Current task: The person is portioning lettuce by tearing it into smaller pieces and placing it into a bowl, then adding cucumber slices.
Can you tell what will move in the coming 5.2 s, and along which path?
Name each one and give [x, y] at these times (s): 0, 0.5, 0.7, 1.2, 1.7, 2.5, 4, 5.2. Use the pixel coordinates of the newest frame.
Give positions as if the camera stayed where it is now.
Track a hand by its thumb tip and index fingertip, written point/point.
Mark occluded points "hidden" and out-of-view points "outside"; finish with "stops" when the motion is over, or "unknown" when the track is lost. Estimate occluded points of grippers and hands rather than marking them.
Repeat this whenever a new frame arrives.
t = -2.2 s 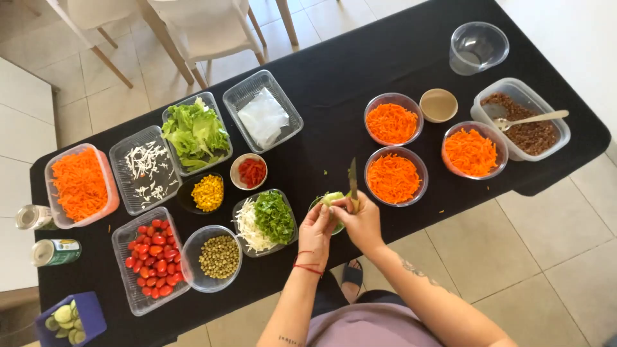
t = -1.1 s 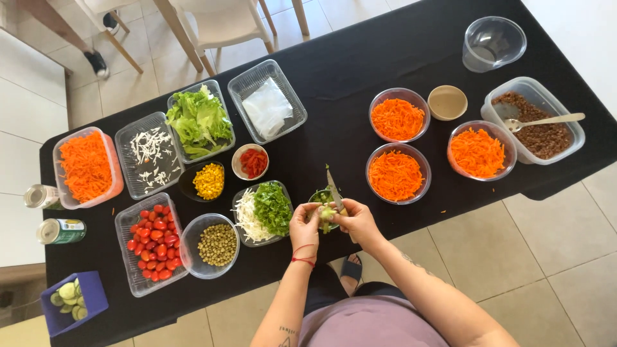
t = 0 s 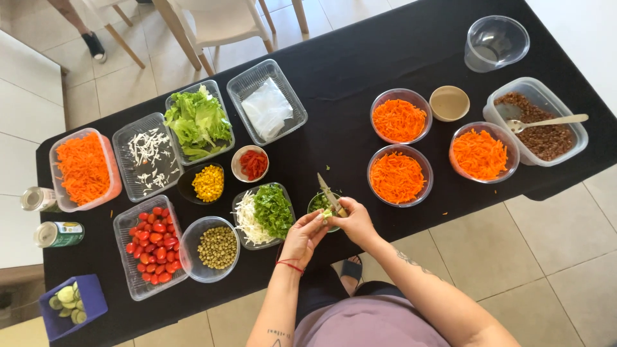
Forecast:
knife with wooden handle: [330, 196] [322, 207] [321, 207] [321, 213] [320, 208] [318, 210] [317, 210] [341, 200]
right hand: [326, 221]/[332, 209] [324, 216]/[330, 225] [325, 214]/[329, 227] [321, 212]/[321, 231] [321, 216]/[324, 231] [322, 216]/[325, 234] [325, 215]/[328, 236] [356, 214]/[352, 211]

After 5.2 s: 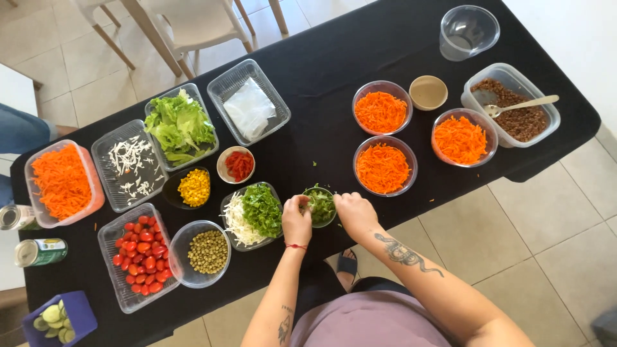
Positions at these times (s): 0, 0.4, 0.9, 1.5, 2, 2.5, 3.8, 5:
knife with wooden handle: [330, 194] [335, 200] [339, 190] [336, 186] [333, 174] [370, 192] [502, 134] [511, 134]
small green bowl: [317, 207] [317, 207] [317, 207] [317, 207] [319, 205] [335, 190] [447, 127] [451, 130]
chopped lettuce: [319, 205] [319, 205] [319, 205] [319, 205] [323, 204] [339, 188] [394, 164] [385, 162]
left hand: [310, 207]/[307, 200] [319, 221]/[318, 212] [313, 208]/[309, 196] [307, 208]/[307, 188] [330, 232]/[320, 181] [344, 212]/[332, 156] [377, 173]/[385, 162] [383, 188]/[390, 178]
right hand: [346, 206]/[341, 204] [358, 209]/[350, 204] [364, 201]/[359, 194] [351, 199]/[351, 191] [335, 205]/[341, 199] [355, 185]/[365, 188] [461, 138]/[493, 135] [474, 138]/[502, 135]

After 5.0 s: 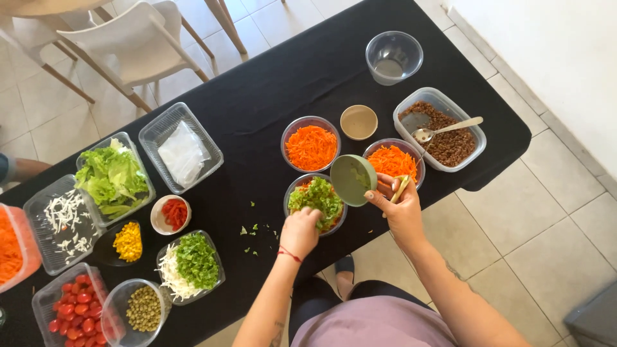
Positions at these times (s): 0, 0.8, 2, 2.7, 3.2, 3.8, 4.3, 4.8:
knife with wooden handle: [401, 188] [417, 186] [402, 192] [379, 201] [260, 191] [218, 188] [172, 192] [143, 192]
small green bowl: [354, 180] [364, 182] [354, 185] [340, 192] [253, 226] [230, 229] stops
bunch of lettuce leaves: hidden hidden hidden hidden hidden hidden [96, 162] [80, 175]
left hand: [313, 229]/[319, 219] [300, 199]/[308, 190] [304, 216]/[303, 207] [312, 223]/[312, 198] [219, 270]/[205, 247] [103, 218]/[101, 210] [104, 173]/[102, 171] [76, 184]/[80, 189]
right hand: [367, 193]/[394, 188] [374, 193]/[403, 190] [365, 195]/[390, 190] [359, 194]/[376, 196] [257, 220]/[269, 214] [218, 215]/[227, 210] [167, 215]/[176, 215] [137, 216]/[148, 217]

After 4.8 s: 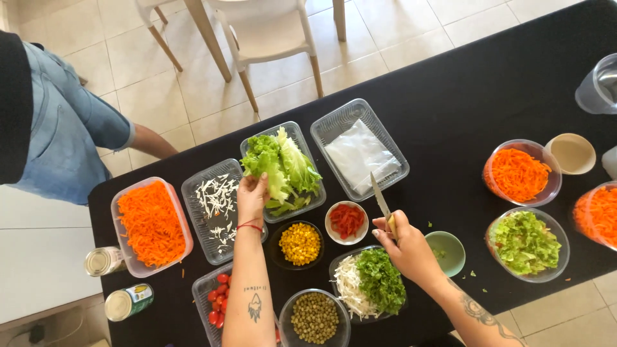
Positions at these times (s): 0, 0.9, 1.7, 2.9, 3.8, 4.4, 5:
knife with wooden handle: [384, 205] [378, 200] [307, 141] [320, 148] [448, 147] [594, 242] [513, 286]
bunch of lettuce leaves: [265, 164] [269, 152] [275, 159] [282, 153] [392, 176] [534, 270] [500, 308]
left hand: [264, 174]/[259, 179] [285, 167]/[267, 158] [282, 176]/[270, 160] [277, 171]/[258, 151] [322, 231]/[330, 216] [540, 255]/[489, 226] [506, 304]/[479, 281]
right hand: [377, 232]/[391, 235] [366, 226]/[376, 226] [286, 184]/[304, 167] [293, 161]/[309, 150] [401, 187]/[428, 180] [526, 265]/[556, 265] [535, 317]/[532, 293]

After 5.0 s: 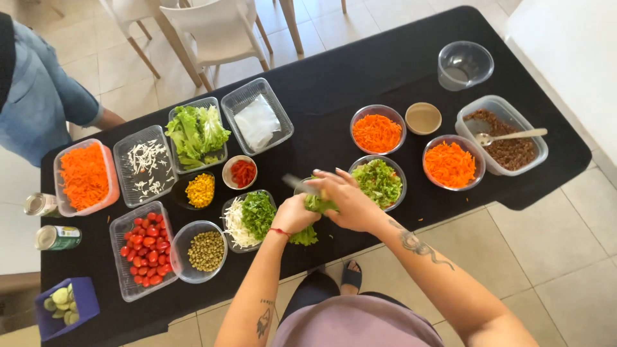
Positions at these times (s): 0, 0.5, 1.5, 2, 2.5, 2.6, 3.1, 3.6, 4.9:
knife with wooden handle: [302, 186] [322, 156] [321, 180] [305, 189] [305, 199] [307, 202] [298, 189] [308, 201] [300, 184]
bunch of lettuce leaves: [310, 214] [302, 189] [291, 190] [302, 205] [301, 201] [300, 200] stops
left hand: [323, 216]/[315, 205] [313, 192]/[305, 186] [309, 197]/[303, 185] [311, 211]/[306, 211] [302, 201]/[303, 206] [301, 201]/[304, 206] [303, 198]/[299, 208] [301, 200]/[301, 205] [306, 205]/[302, 204]
right hand: [324, 213]/[312, 189] [312, 183]/[322, 177] [329, 191]/[321, 198] [304, 198]/[312, 211] [308, 193]/[309, 214] [311, 193]/[311, 214] [303, 190]/[300, 208] [315, 189]/[312, 212] [293, 198]/[307, 207]

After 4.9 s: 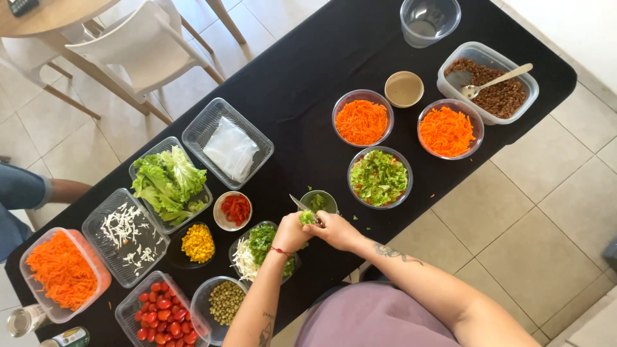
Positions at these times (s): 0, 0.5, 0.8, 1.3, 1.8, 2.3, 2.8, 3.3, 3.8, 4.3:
knife with wooden handle: [305, 208] [303, 212] [321, 221] [303, 206] [317, 222] [303, 205] [320, 224] [306, 209] [297, 210] [318, 227]
right hand: [303, 228]/[319, 228] [310, 217]/[313, 234] [320, 199]/[327, 227] [304, 220]/[321, 229] [318, 207]/[322, 231] [307, 220]/[320, 227] [319, 203]/[327, 227] [303, 227]/[321, 229] [306, 221]/[316, 231] [318, 202]/[322, 230]

